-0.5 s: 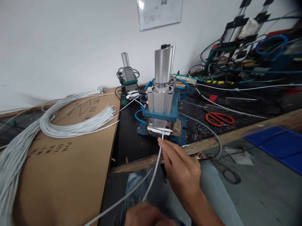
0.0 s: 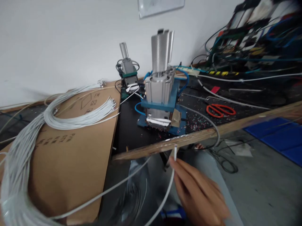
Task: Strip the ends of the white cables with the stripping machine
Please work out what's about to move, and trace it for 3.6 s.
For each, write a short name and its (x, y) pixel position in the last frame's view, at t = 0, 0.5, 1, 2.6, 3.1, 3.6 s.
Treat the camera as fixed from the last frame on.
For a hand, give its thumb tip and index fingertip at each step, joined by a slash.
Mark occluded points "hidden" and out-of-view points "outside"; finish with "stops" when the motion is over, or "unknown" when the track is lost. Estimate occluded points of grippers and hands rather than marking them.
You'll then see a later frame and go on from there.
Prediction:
long bundle of white cables: (15, 182) (15, 182) outside outside (74, 220) (80, 218)
right hand: (176, 169)/(171, 161) (158, 220)/(151, 197) outside/(118, 217) outside (190, 203)/(186, 217) (187, 198)/(187, 214)

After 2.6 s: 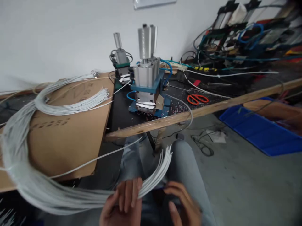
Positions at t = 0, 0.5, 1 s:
long bundle of white cables: (24, 181) (71, 153) (74, 150)
right hand: (170, 197)/(162, 186) (163, 156)/(159, 163) (163, 156)/(162, 165)

